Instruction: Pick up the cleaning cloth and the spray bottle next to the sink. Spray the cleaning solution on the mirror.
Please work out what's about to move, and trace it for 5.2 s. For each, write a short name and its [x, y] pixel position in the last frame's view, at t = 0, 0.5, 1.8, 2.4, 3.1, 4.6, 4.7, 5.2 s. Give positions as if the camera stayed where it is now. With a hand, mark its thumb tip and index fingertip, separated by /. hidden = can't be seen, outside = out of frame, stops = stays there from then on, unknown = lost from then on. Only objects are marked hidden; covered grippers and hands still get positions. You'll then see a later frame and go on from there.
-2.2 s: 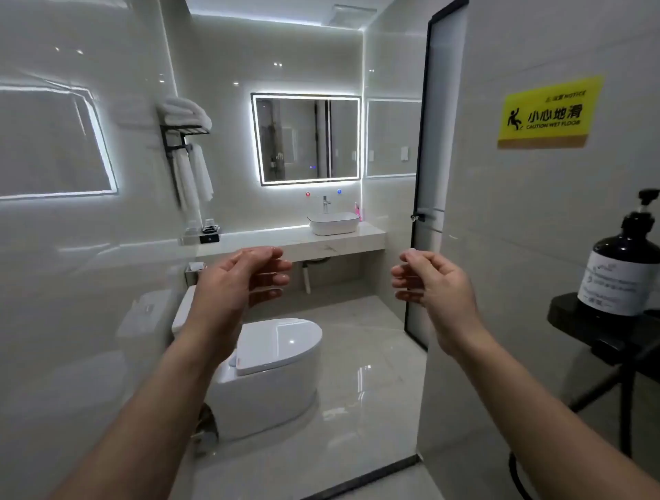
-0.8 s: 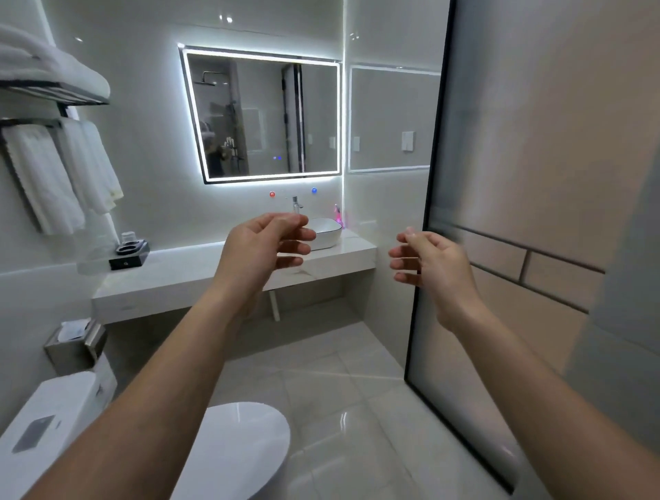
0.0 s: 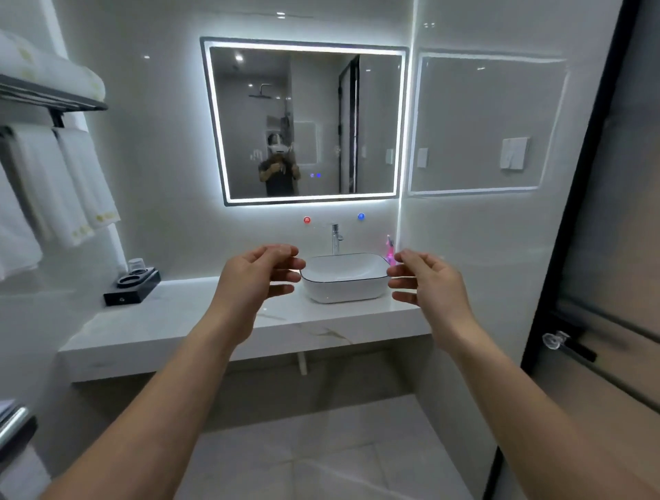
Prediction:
pink spray bottle: [390, 252] [390, 252] [390, 252] [390, 252] [393, 253] [330, 213] [328, 214] [306, 215]
blue and white striped cloth: hidden hidden [382, 257] [382, 257] [386, 254] [318, 211] [316, 214] [284, 219]
left hand: [282, 247]/[298, 250] [317, 211]/[323, 212] [365, 213]/[369, 213] [375, 242]/[377, 241] [385, 254]/[385, 254] [309, 205]/[319, 207] [311, 210]/[318, 211] [286, 215]/[283, 209]
right hand: [403, 249]/[391, 258] [378, 211]/[373, 216] [392, 216]/[390, 215] [391, 238]/[395, 238] [390, 247]/[391, 246] [326, 202]/[323, 200] [324, 204]/[322, 200] [301, 204]/[296, 201]

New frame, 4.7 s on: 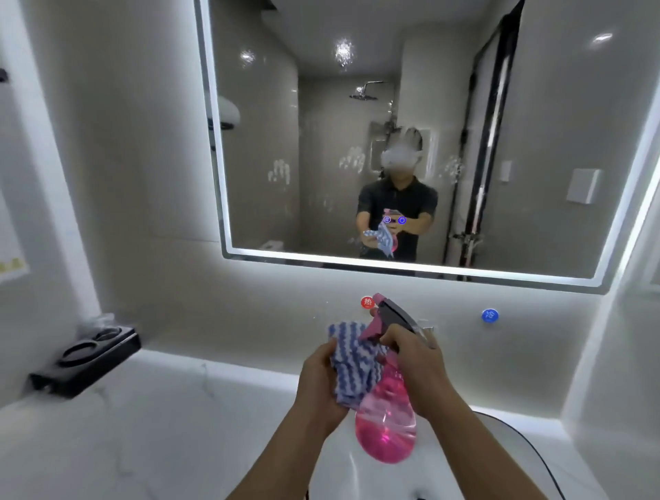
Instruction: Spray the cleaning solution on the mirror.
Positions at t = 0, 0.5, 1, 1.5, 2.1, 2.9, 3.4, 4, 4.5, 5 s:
pink spray bottle: [387, 397] [319, 368] [241, 328] [249, 324] [283, 328] [262, 332] [242, 318] [290, 272] [272, 220] [263, 229]
blue and white striped cloth: [356, 363] [257, 360] [214, 322] [206, 310] [231, 311] [230, 324] [236, 318] [231, 257] [185, 204] [184, 185]
left hand: [345, 340]/[369, 342] [276, 338]/[272, 322] [227, 311]/[233, 298] [235, 278]/[233, 277] [235, 290]/[241, 288] [241, 304]/[239, 317] [253, 298]/[261, 302] [229, 249]/[244, 250] [186, 200]/[187, 198] [178, 179]/[193, 174]
right hand: [381, 343]/[373, 338] [316, 324]/[302, 312] [236, 303]/[234, 300] [245, 304]/[239, 302] [270, 306]/[266, 304] [254, 300]/[248, 299] [240, 286]/[227, 281] [285, 232]/[281, 230] [269, 186]/[266, 190] [264, 202]/[255, 199]

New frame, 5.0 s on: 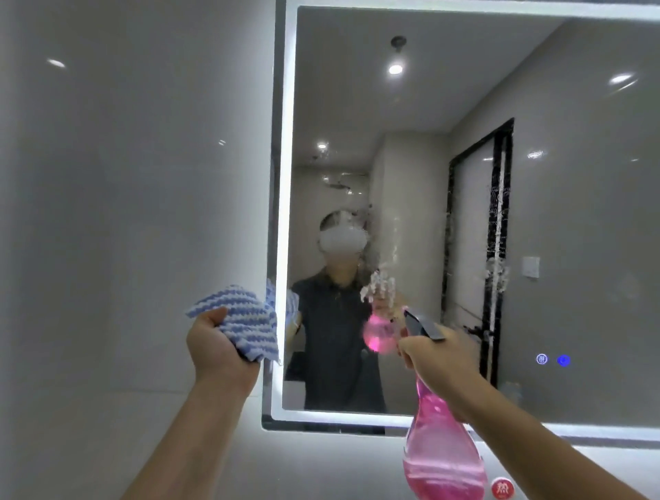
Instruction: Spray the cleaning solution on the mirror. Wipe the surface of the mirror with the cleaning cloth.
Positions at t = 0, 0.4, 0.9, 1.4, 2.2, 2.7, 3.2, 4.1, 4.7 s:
pink spray bottle: [438, 425] [477, 421] [477, 404] [476, 385] [475, 398] [476, 405] [517, 363] [613, 407] [614, 395]
blue and white striped cloth: [243, 322] [274, 271] [346, 365] [372, 390] [346, 332] [364, 412] [332, 170] [378, 187] [473, 359]
left hand: [228, 308]/[250, 295] [290, 268]/[302, 275] [360, 393]/[363, 343] [364, 434]/[394, 389] [360, 356]/[368, 319] [362, 427]/[381, 428] [357, 174]/[338, 142] [402, 191]/[390, 154] [480, 388]/[504, 367]
right hand: [404, 354]/[404, 355] [442, 358]/[442, 350] [449, 357]/[461, 361] [451, 339]/[462, 346] [449, 348]/[463, 351] [452, 359]/[459, 371] [490, 316]/[476, 309] [570, 350]/[576, 354] [577, 348]/[609, 360]

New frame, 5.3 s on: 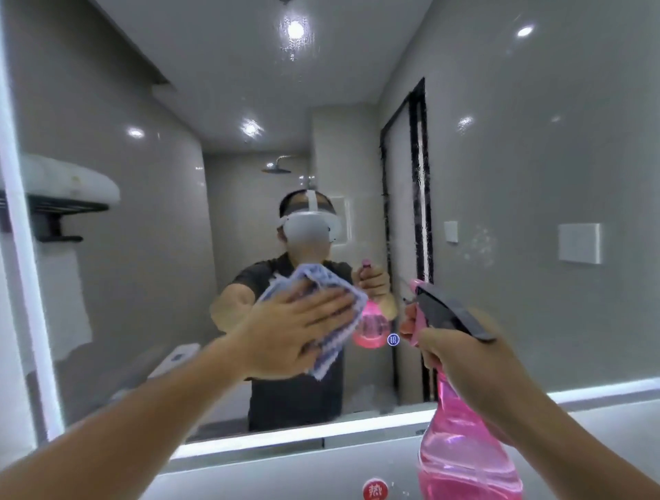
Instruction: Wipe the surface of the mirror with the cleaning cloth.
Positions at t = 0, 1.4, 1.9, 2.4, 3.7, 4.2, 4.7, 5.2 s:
pink spray bottle: [460, 425] [493, 489] [587, 483] [621, 439] outside outside outside outside
blue and white striped cloth: [315, 312] [364, 430] [358, 414] [292, 368] [504, 295] [445, 179] [488, 205] [508, 285]
left hand: [325, 339]/[351, 300] [354, 499]/[390, 455] [386, 430]/[368, 404] [317, 369]/[291, 339] [516, 323]/[545, 286] [479, 186]/[462, 137] [518, 215]/[508, 163] [521, 305]/[537, 263]
right hand: [422, 351]/[437, 354] [455, 415]/[462, 399] [531, 410]/[554, 419] [576, 383]/[580, 384] [657, 338]/[647, 332] outside outside outside

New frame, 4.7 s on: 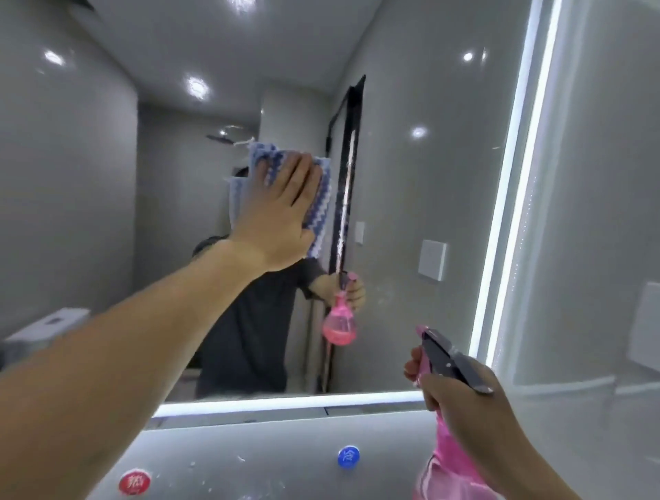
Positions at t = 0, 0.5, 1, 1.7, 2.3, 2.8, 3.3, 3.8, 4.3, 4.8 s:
pink spray bottle: [450, 448] [455, 428] [476, 416] [515, 424] [561, 428] [554, 414] [477, 371] [371, 313] [421, 276] [513, 330]
blue and white striped cloth: [284, 198] [301, 285] [360, 225] [387, 334] [455, 194] [433, 200] [401, 279] [35, 165] [339, 281] [312, 130]
left hand: [312, 214]/[311, 159] [312, 306]/[336, 267] [393, 234]/[394, 189] [407, 362]/[430, 329] [485, 202]/[487, 165] [443, 212]/[463, 171] [401, 295]/[426, 269] [31, 142]/outside [349, 305]/[372, 276] [333, 127]/[309, 77]
right hand: [422, 387]/[406, 375] [431, 375]/[435, 375] [451, 355]/[444, 350] [489, 372]/[480, 366] [531, 358]/[524, 359] [523, 349]/[516, 347] unknown

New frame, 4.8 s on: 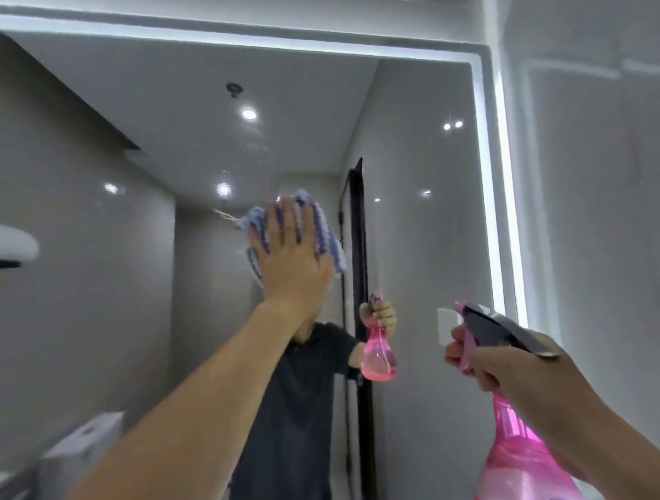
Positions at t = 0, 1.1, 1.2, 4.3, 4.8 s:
pink spray bottle: [518, 438] outside outside outside outside
blue and white striped cloth: [292, 237] [40, 494] [112, 495] outside outside
left hand: [311, 231]/[284, 195] [67, 484]/[42, 464] [141, 495]/[123, 451] outside outside
right hand: [457, 352]/[447, 352] outside outside outside outside

